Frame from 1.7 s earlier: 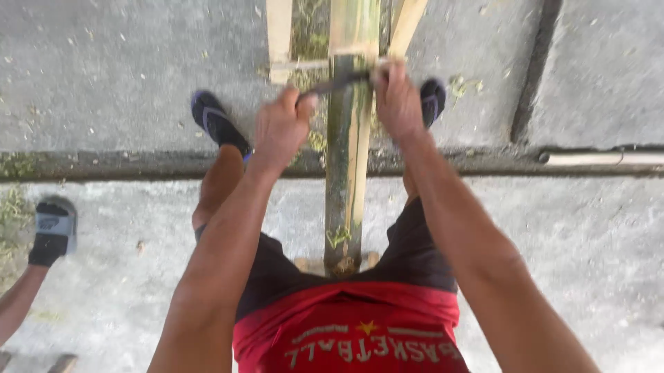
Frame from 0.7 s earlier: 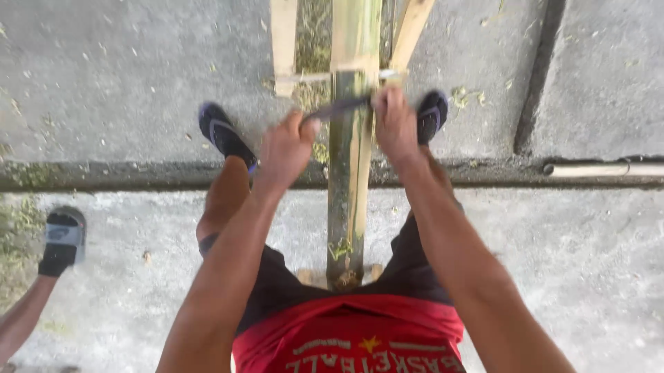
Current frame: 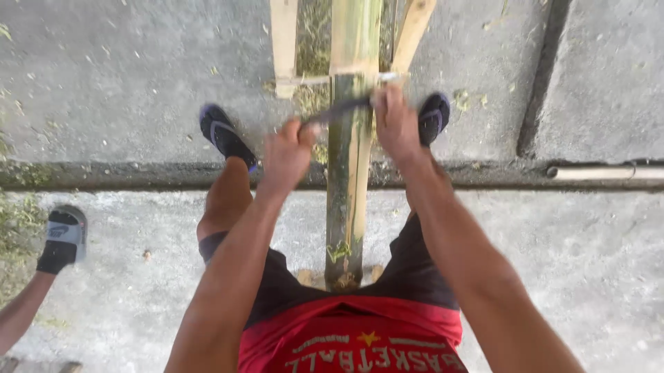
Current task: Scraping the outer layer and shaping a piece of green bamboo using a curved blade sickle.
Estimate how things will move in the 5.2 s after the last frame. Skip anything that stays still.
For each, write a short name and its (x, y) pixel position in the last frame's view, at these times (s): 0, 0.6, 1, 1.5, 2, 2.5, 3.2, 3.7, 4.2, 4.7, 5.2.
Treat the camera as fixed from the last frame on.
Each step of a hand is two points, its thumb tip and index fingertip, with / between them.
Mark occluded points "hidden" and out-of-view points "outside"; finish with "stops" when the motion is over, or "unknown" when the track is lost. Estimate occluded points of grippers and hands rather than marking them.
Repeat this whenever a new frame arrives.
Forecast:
curved sickle with dark handle: (334, 111) (332, 143) (335, 83) (334, 149) (336, 95) (336, 159) (342, 101) (339, 138) (341, 179) (333, 87) (334, 99)
left hand: (313, 128)/(307, 136) (311, 154)/(308, 162) (319, 103)/(308, 108) (315, 160)/(301, 168) (321, 114)/(312, 122) (319, 179)/(306, 184) (326, 122)/(314, 128) (324, 156)/(313, 164) (324, 195)/(311, 200) (317, 105)/(305, 117) (315, 118)/(305, 117)
right hand: (378, 95)/(377, 104) (375, 124)/(378, 128) (378, 66)/(383, 67) (374, 136)/(375, 137) (377, 76)/(381, 76) (373, 151)/(377, 149) (380, 86)/(382, 83) (377, 126)/(379, 123) (377, 171)/(376, 167) (382, 78)/(381, 83) (383, 76)/(378, 81)

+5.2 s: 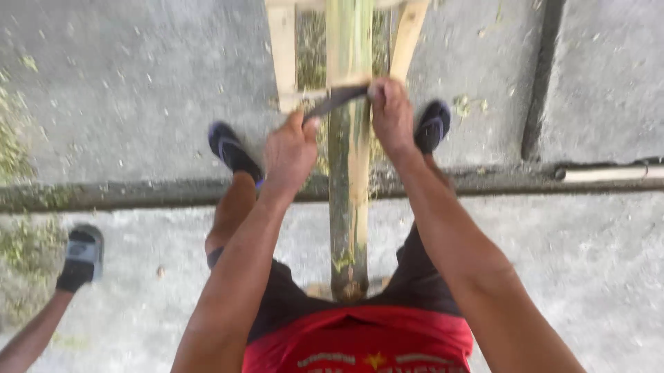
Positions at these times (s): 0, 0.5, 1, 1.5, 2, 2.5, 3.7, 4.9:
curved sickle with dark handle: (332, 102) (328, 120) (331, 101) (327, 127) (329, 96) (329, 101) (339, 93) (348, 164)
left hand: (314, 120)/(304, 120) (312, 131)/(304, 144) (313, 113)/(307, 119) (308, 144)/(303, 148) (312, 127)/(303, 133) (311, 128)/(305, 137) (316, 112)/(311, 122) (333, 181)/(324, 178)
right hand: (379, 77)/(376, 82) (374, 98)/(374, 102) (377, 82)/(377, 82) (372, 112)/(372, 115) (380, 98)/(379, 102) (373, 91)/(368, 92) (377, 96)/(379, 94) (382, 151)/(387, 149)

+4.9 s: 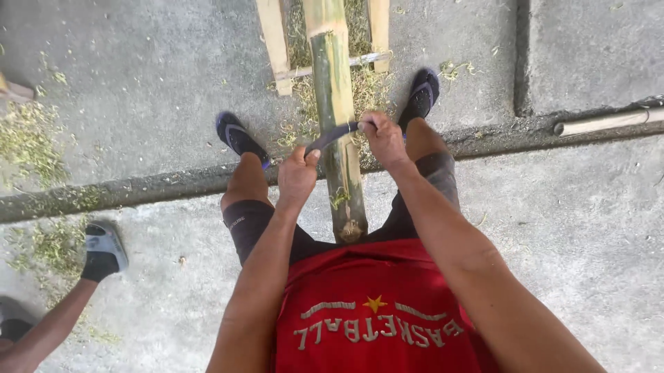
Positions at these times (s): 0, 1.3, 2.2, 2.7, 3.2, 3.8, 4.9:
curved sickle with dark handle: (329, 137) (330, 158) (324, 155) (330, 179) (328, 136) (333, 162) (337, 140)
left hand: (316, 151)/(309, 151) (313, 169)/(304, 172) (308, 169)/(300, 172) (313, 194)/(303, 196) (313, 150)/(305, 152) (318, 174)/(309, 179) (323, 155)/(313, 161)
right hand: (360, 123)/(364, 121) (366, 148)/(366, 151) (356, 147)/(358, 142) (365, 171)/(367, 171) (360, 129)/(362, 127) (372, 154)/(372, 155) (368, 133)/(370, 131)

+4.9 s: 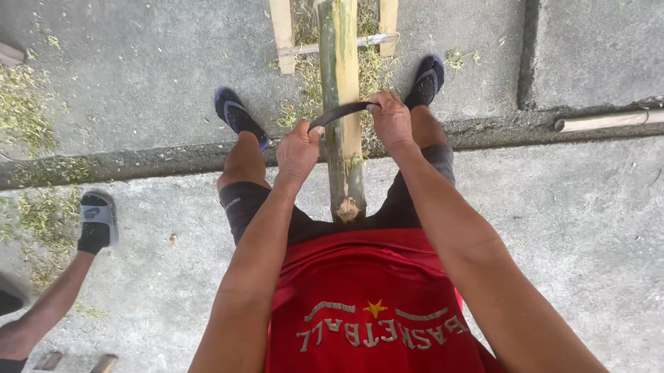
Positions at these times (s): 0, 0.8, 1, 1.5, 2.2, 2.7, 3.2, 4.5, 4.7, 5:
curved sickle with dark handle: (335, 113) (330, 106) (331, 146) (335, 158) (320, 118) (318, 20) (319, 90) (331, 45) (335, 78) (337, 106)
left hand: (320, 129)/(309, 135) (315, 121)/(305, 127) (316, 160)/(307, 163) (319, 173)/(311, 178) (301, 129)/(293, 136) (297, 33)/(294, 42) (302, 103)/(295, 109) (312, 58)/(307, 70) (318, 89)/(315, 99) (321, 119)/(313, 123)
right hand: (370, 106)/(372, 103) (368, 96)/(369, 95) (369, 138)/(370, 137) (370, 153)/(373, 149) (363, 103)/(363, 106) (367, 10)/(369, 11) (360, 85)/(362, 85) (370, 36)/(371, 41) (373, 69)/(375, 75) (370, 103)/(373, 98)

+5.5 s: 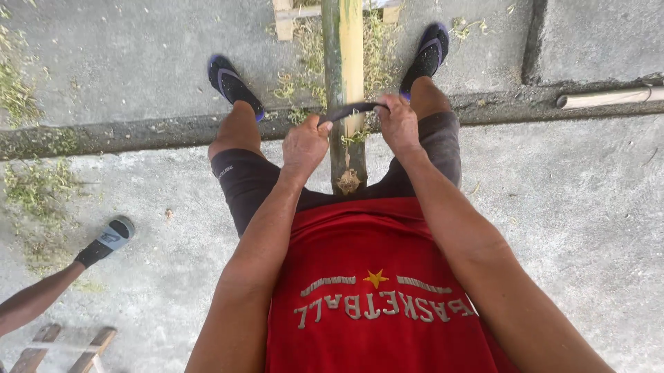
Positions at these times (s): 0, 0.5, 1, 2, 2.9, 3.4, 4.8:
curved sickle with dark handle: (345, 111) (286, 109) (255, 108) (270, 119) (261, 132) (269, 128) (317, 47)
left hand: (329, 123)/(322, 129) (282, 132)/(286, 140) (255, 130)/(261, 139) (276, 143)/(277, 141) (271, 159)/(274, 154) (276, 157)/(279, 150) (273, 12)/(251, 10)
right hand: (377, 108)/(379, 102) (365, 126)/(387, 102) outside (331, 132)/(361, 107) (337, 142)/(351, 131) (361, 122)/(358, 117) (370, 14)/(391, 11)

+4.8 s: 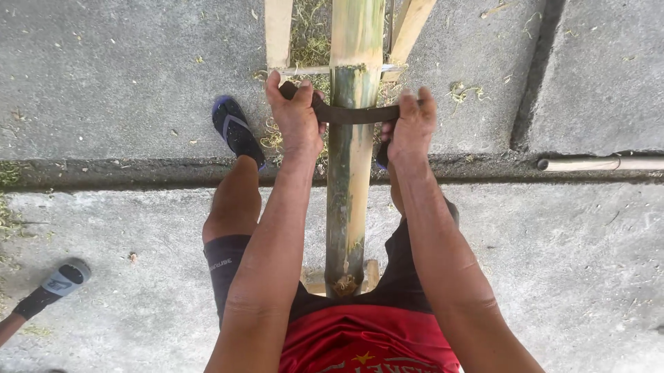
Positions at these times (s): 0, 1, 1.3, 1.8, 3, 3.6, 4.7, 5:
curved sickle with dark handle: (344, 115) (348, 99) (346, 113) (346, 94) (353, 121) (350, 125) (351, 106) (353, 98)
left hand: (308, 82)/(280, 72) (304, 72)/(303, 67) (306, 76)/(308, 69) (307, 53)/(309, 49) (316, 86)/(318, 80) (311, 92)/(316, 87) (311, 80)/(318, 72) (316, 65)/(321, 49)
right hand: (402, 93)/(418, 87) (412, 85)/(402, 67) (409, 91)/(398, 75) (412, 75)/(410, 65) (411, 97)/(416, 77) (411, 100)/(417, 80) (418, 82)/(403, 84) (418, 105)/(404, 99)

